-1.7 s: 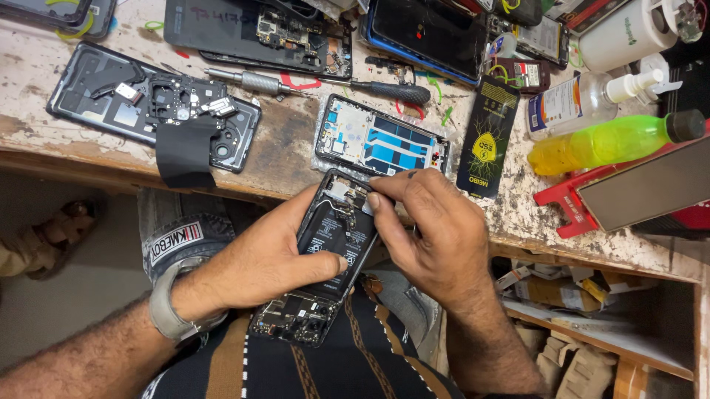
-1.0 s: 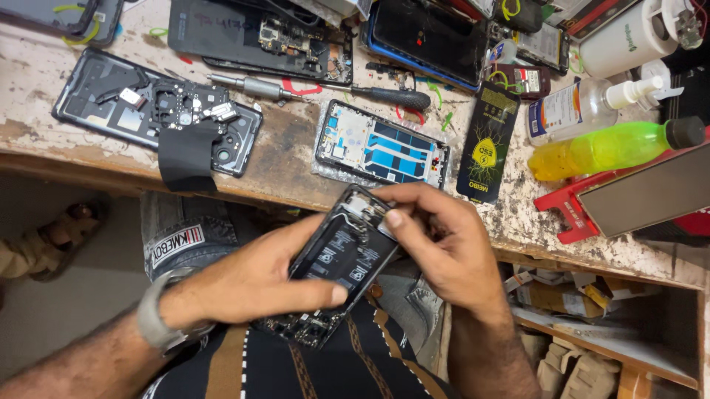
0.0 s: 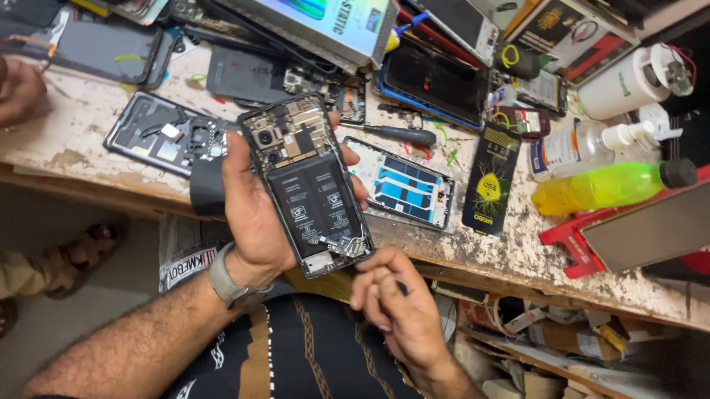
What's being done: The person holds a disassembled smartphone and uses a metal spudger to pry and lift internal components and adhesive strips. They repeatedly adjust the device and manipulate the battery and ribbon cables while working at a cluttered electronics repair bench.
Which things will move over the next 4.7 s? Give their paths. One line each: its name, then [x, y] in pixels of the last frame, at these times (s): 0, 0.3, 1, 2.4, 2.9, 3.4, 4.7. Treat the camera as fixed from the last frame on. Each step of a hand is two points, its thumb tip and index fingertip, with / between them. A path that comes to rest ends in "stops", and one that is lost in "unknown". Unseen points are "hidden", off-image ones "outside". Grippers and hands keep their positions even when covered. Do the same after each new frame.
opened smartphone with exposed battery: [305, 185] [312, 196] [330, 207] [321, 199] [325, 198] [325, 205] [329, 214]
left hand: [224, 129]/[337, 120] [239, 143]/[345, 132] [287, 168]/[344, 169] [265, 150]/[351, 156] [264, 135]/[356, 150] [267, 134]/[354, 153] [266, 144]/[359, 165]
right hand: [388, 272]/[368, 267] [405, 271]/[404, 263] [359, 209]/[364, 183] [399, 239]/[411, 230] [365, 270]/[369, 253] [371, 281]/[374, 272] [371, 286]/[383, 273]

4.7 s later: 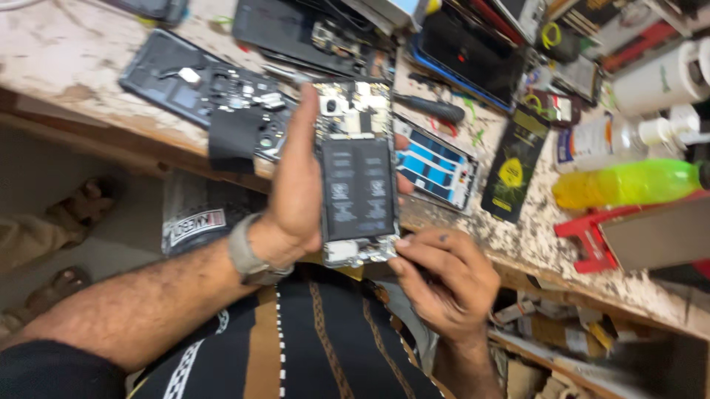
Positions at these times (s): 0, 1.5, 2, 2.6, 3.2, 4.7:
opened smartphone with exposed battery: [357, 175] [356, 160] [347, 158] [338, 165] [343, 160] [314, 142]
left hand: [300, 89]/[395, 125] [312, 96]/[376, 125] [296, 87]/[366, 121] [279, 83]/[369, 110] [280, 87]/[380, 131] [224, 129]/[328, 116]
right hand: [392, 257]/[408, 244] outside [501, 355]/[512, 346] [532, 181]/[547, 156] [533, 191]/[529, 173] [525, 196]/[528, 178]

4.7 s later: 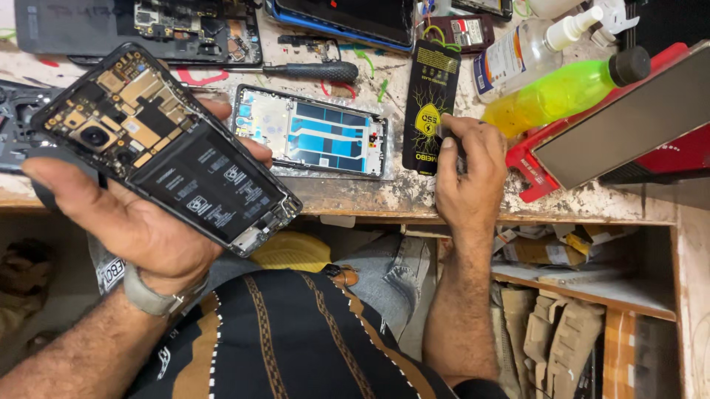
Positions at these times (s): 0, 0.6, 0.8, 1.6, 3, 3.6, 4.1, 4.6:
opened smartphone with exposed battery: [169, 157] [178, 156] [182, 152] [177, 161] [193, 170] [194, 167] [182, 166] [258, 162]
flat metal spudger: [449, 144] [448, 144] [449, 144] [462, 155] stops
left hand: [25, 180]/[175, 121] [85, 174]/[158, 96] [107, 164]/[177, 93] [5, 117]/[185, 80] [39, 102]/[207, 100] [61, 103]/[217, 102] [20, 110]/[199, 84] [86, 210]/[208, 131]
right hand: [450, 141]/[447, 121] [452, 137]/[448, 121] [454, 142]/[452, 126] [388, 199]/[397, 187] [295, 207]/[295, 197] [284, 220]/[290, 199] [320, 212]/[332, 170] [368, 189]/[382, 139]

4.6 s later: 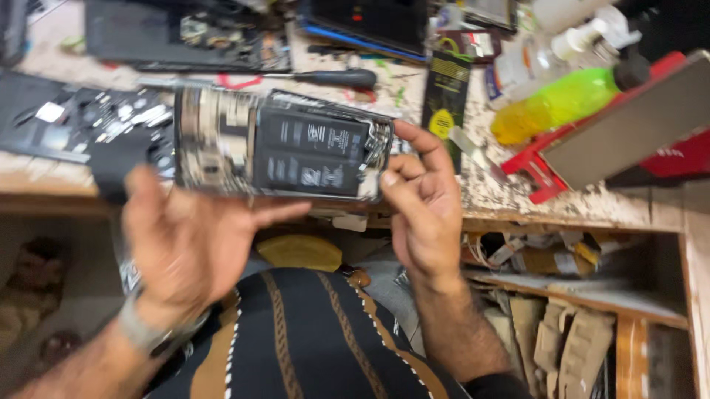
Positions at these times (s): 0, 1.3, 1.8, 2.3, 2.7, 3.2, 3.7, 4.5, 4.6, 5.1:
opened smartphone with exposed battery: [283, 144] [295, 246] [297, 249] [296, 253] [295, 252] [296, 248] [297, 239] [299, 243] [296, 242] [299, 224]
left hand: [128, 173]/[235, 113] [254, 190]/[335, 233] [249, 191]/[338, 226] [256, 196]/[339, 232] [257, 195]/[336, 235] [252, 197]/[336, 228] [251, 219]/[325, 192] [248, 224]/[325, 198] [244, 231]/[323, 193] [251, 244]/[321, 180]
right hand: [385, 176]/[398, 128] [341, 203]/[325, 186] [346, 202]/[339, 190] [346, 206]/[335, 194] [345, 203]/[334, 193] [343, 221]/[334, 193] [351, 241]/[326, 194] [349, 231]/[330, 204] [347, 235]/[332, 201] [337, 260]/[328, 208]

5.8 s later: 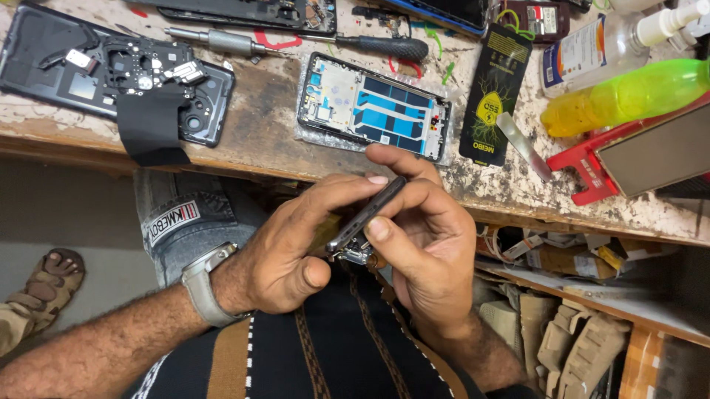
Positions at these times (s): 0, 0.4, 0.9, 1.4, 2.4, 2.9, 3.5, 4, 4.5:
opened smartphone with exposed battery: [361, 225] [353, 221] [353, 224] [378, 188] [364, 228] [330, 232] [331, 239] [334, 240] [257, 149]
left hand: [317, 275]/[369, 183] [304, 265]/[363, 181] [320, 281]/[366, 174] [341, 214]/[381, 156] [347, 163]/[393, 165] [313, 152]/[387, 197] [312, 184]/[376, 212] [306, 182]/[372, 208] [196, 58]/[290, 60]
right hand: [375, 224]/[380, 215] [364, 223]/[373, 217] [369, 229]/[378, 213] [409, 185]/[402, 174] [404, 169]/[409, 151] [386, 185]/[394, 166] [374, 211]/[389, 193] [381, 214]/[401, 195] [429, 180]/[441, 165]

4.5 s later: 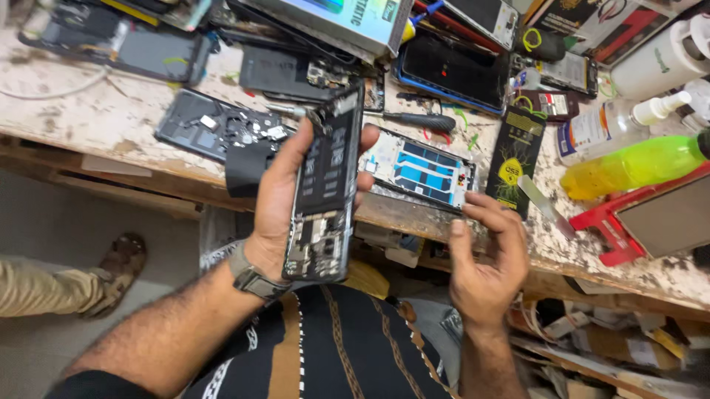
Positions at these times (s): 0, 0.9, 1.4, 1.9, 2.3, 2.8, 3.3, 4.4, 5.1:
opened smartphone with exposed battery: [325, 183] [305, 215] [306, 230] [327, 223] [319, 225] [321, 223] [321, 224] [329, 192] [331, 195]
phone display frame with blue adhesive strips: [417, 170] [416, 162] [427, 158] [439, 167] [469, 159] [461, 161] [459, 158] [434, 161] [418, 160]
left hand: [294, 118]/[358, 121] [302, 161]/[344, 169] [307, 173]/[347, 185] [312, 163]/[340, 204] [309, 164]/[342, 192] [309, 164]/[334, 211] [308, 164]/[340, 210] [310, 138]/[341, 168] [312, 139]/[344, 159]
right hand: [459, 221]/[470, 208] [429, 203]/[436, 190] [447, 198]/[454, 197] [484, 192]/[493, 189] [519, 185]/[525, 172] [511, 183]/[517, 170] [511, 181]/[517, 169] [478, 192]/[479, 190] [446, 198]/[447, 192]

